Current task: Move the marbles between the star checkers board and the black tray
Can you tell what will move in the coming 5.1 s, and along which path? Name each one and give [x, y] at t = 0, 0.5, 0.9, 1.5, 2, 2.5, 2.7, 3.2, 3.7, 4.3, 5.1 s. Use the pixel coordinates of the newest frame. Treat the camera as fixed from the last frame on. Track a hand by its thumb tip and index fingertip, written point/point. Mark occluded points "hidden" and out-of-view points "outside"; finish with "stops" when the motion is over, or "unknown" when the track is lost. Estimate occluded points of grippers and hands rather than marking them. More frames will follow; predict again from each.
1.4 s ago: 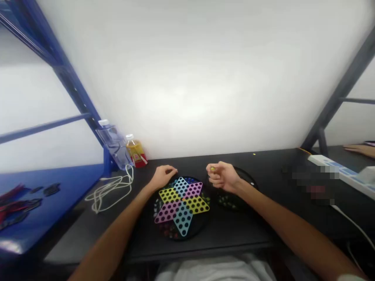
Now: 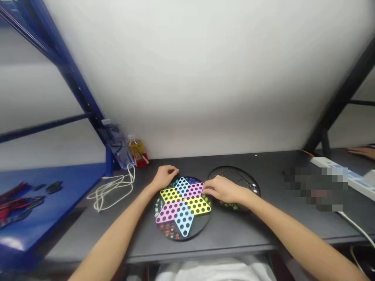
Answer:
handful of yellow marbles: [210, 175] [207, 174] hidden hidden hidden hidden hidden [223, 167] hidden hidden [219, 178]
right hand: [205, 192]/[205, 195] [208, 174]/[208, 176] [207, 171]/[215, 181] [205, 189]/[205, 188] [207, 170]/[215, 177] [205, 192]/[207, 193] [205, 197]/[206, 196] [218, 160]/[216, 166] [209, 201]/[206, 202] [217, 166]/[217, 169] [216, 181]/[222, 184]

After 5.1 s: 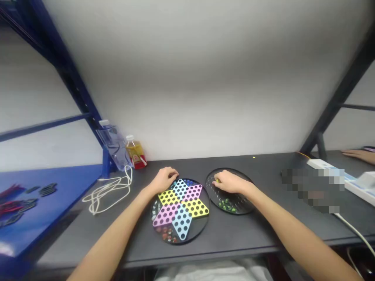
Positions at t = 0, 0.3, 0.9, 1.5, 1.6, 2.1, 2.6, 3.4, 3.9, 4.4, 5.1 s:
handful of yellow marbles: [218, 180] [219, 185] [228, 198] [224, 196] [212, 193] stops
right hand: [214, 184]/[221, 186] [216, 192]/[221, 191] [218, 193]/[218, 193] [217, 180]/[217, 184] [217, 179]/[218, 183] [220, 175]/[222, 178] [219, 179]/[220, 180] [250, 215]/[241, 198] [226, 197]/[224, 191] [222, 188]/[221, 187] [219, 188]/[219, 188]

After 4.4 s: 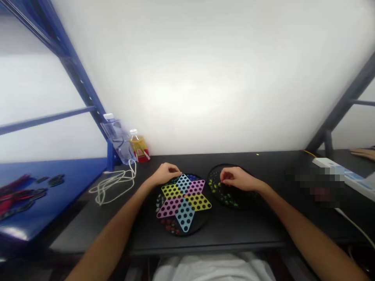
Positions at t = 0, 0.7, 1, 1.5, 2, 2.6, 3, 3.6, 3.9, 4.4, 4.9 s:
star checkers board: [184, 203] [184, 203] [184, 203] [184, 205] [181, 212] stops
handful of blue marbles: [193, 177] [193, 177] [193, 177] [193, 177] [193, 177] [193, 177] [220, 164] hidden hidden hidden [216, 168]
left hand: [182, 173]/[181, 176] [181, 173]/[181, 176] [182, 173]/[180, 176] [183, 174]/[182, 175] [201, 183]/[200, 180] [174, 161]/[172, 167] stops
right hand: [224, 183]/[224, 182] [222, 183]/[222, 183] [220, 183]/[220, 184] [212, 180]/[210, 181] [207, 194]/[207, 194] [209, 196]/[207, 197] [221, 165]/[218, 167] [207, 184]/[213, 196] [208, 199]/[211, 200] [208, 200]/[209, 199] [219, 168]/[218, 173]

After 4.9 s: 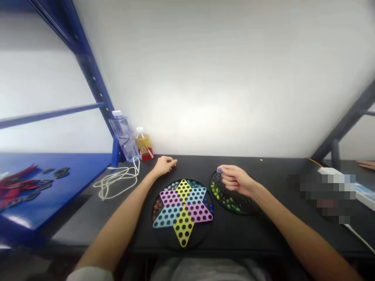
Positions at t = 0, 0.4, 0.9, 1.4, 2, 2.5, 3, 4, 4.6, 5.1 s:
handful of blue marbles: [220, 170] [218, 172] [215, 175] [213, 177] hidden hidden [228, 171] hidden hidden hidden
right hand: [223, 171]/[221, 175] [217, 169]/[226, 180] [207, 201]/[211, 201] [216, 178]/[214, 179] [209, 190]/[214, 200] [207, 201]/[208, 203] [228, 162]/[225, 170] [209, 195]/[209, 196] [212, 181]/[222, 192] [209, 203]/[211, 204]

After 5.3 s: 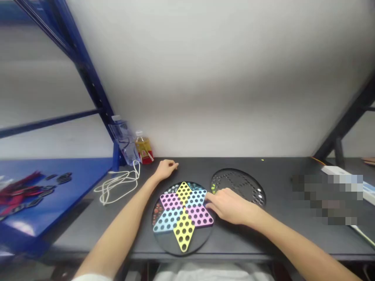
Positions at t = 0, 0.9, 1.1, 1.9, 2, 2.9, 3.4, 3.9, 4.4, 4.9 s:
handful of blue marbles: hidden [247, 168] [240, 171] hidden hidden hidden [227, 199] [233, 201] stops
right hand: [208, 205]/[212, 204] [243, 157]/[240, 162] [237, 159]/[239, 169] [221, 179]/[227, 183] [221, 179]/[227, 182] [220, 182]/[222, 184] [220, 182]/[221, 187] [221, 180]/[222, 187] [221, 180]/[219, 186] [222, 183]/[223, 192]

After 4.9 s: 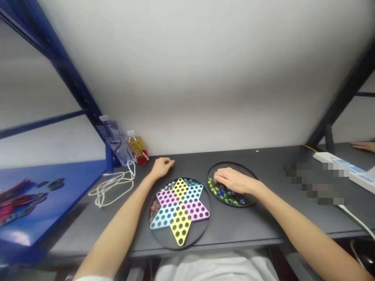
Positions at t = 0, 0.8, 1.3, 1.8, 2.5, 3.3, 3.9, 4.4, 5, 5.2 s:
handful of blue marbles: [231, 195] [231, 195] [229, 191] [223, 186] [223, 187] [222, 188] [222, 188] hidden hidden hidden
left hand: [174, 161]/[172, 167] [174, 161]/[172, 167] [174, 161]/[172, 167] [174, 162]/[172, 167] [174, 161]/[172, 167] [174, 161]/[172, 167] [180, 179]/[180, 179] [192, 180]/[192, 180] [201, 179]/[199, 179] [184, 165]/[182, 170]
right hand: [217, 177]/[218, 186] [246, 207]/[240, 191] [240, 196]/[235, 189] [228, 189]/[225, 184] [228, 188]/[225, 184] [233, 194]/[226, 187] [222, 175]/[221, 175] [215, 182]/[213, 181] [209, 198]/[208, 198] [209, 197]/[206, 196]

